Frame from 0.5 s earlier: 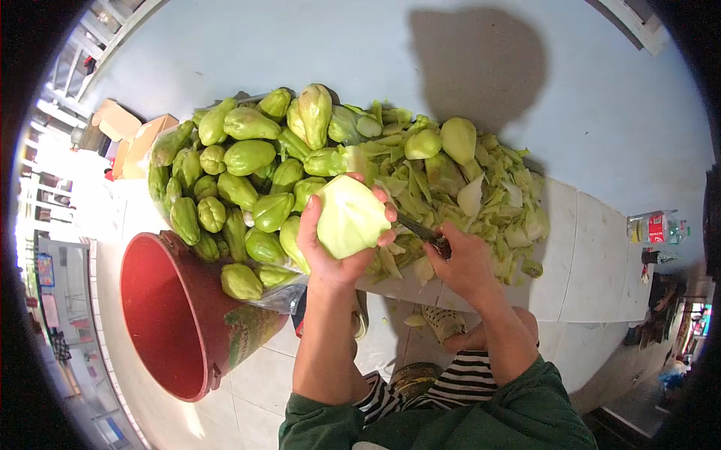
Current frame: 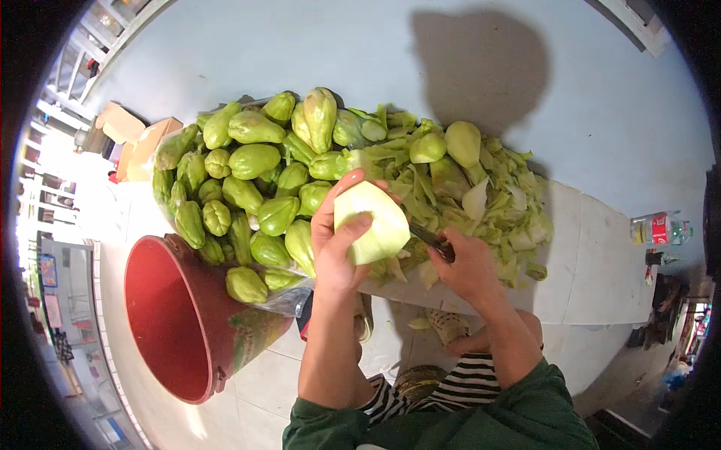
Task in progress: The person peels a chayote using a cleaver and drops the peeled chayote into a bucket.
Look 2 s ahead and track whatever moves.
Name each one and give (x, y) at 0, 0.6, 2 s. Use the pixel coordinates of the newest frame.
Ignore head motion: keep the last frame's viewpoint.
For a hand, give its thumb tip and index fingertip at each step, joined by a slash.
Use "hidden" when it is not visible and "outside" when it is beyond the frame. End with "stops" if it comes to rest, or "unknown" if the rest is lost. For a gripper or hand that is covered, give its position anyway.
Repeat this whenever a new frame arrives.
peeled pale chayote: (372, 223) (380, 228) (358, 217)
left hand: (369, 218)/(362, 172) (384, 221)/(374, 180) (352, 206)/(341, 173)

